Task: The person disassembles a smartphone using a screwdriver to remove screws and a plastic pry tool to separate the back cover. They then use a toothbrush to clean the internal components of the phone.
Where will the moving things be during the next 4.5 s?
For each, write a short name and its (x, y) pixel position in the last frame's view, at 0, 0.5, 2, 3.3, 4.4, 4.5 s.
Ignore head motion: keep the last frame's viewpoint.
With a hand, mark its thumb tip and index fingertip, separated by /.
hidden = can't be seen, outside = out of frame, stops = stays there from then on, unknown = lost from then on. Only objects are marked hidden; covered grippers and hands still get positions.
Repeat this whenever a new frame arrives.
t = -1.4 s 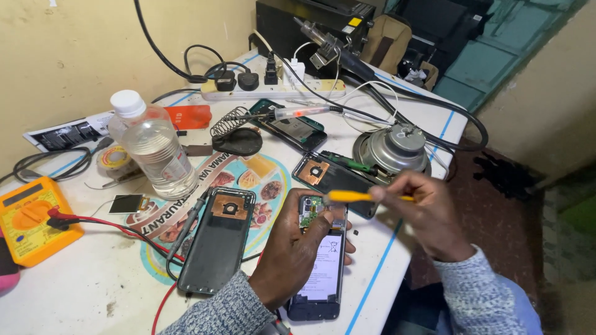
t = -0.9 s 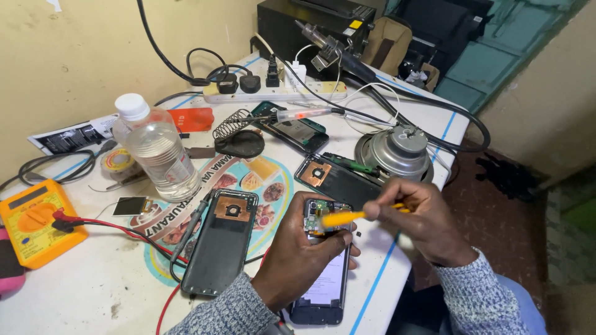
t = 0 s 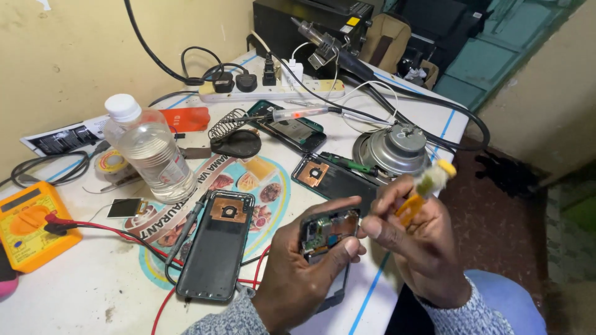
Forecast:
opened smartphone with exposed battery: (329, 253) (351, 260) (356, 277) (331, 274) stops
yellow toothbrush: (415, 201) (477, 248) (461, 292) (373, 213) (378, 192) (379, 185)
left hand: (358, 243)/(356, 202) (370, 260)/(373, 221) (363, 284)/(388, 240) (330, 222)/(334, 216) (333, 225)/(337, 223) (331, 219)/(337, 221)
right hand: (370, 223)/(385, 212) (374, 258)/(392, 232) (378, 274)/(403, 248) (381, 208)/(395, 211) (362, 222)/(357, 212) (387, 203)/(362, 202)

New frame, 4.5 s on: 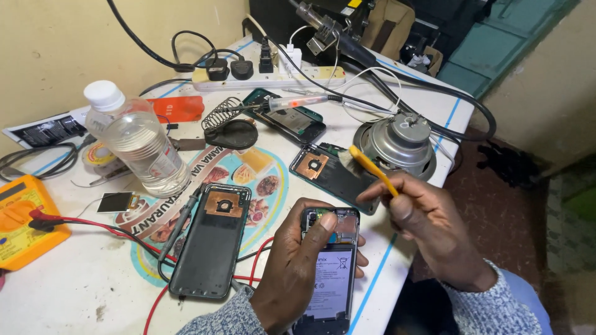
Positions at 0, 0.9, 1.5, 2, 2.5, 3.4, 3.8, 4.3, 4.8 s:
yellow toothbrush: (385, 181) (394, 208) (400, 200) (380, 205) (389, 179) (357, 171) (370, 167) (362, 170) (375, 169)
left hand: (333, 217)/(339, 218) (339, 218)/(340, 221) (338, 219)/(339, 219) (330, 215)/(334, 213) (338, 225)/(336, 212) (346, 234)/(344, 217) (347, 234)/(340, 221) (355, 243)/(341, 225) (327, 207)/(335, 216)
right hand: (393, 200)/(365, 198) (404, 205)/(413, 208) (410, 195)/(423, 197) (387, 204)/(396, 207) (350, 217)/(357, 201) (335, 207)/(340, 210) (344, 205)/(339, 207) (339, 213)/(339, 214) (357, 192)/(347, 205)

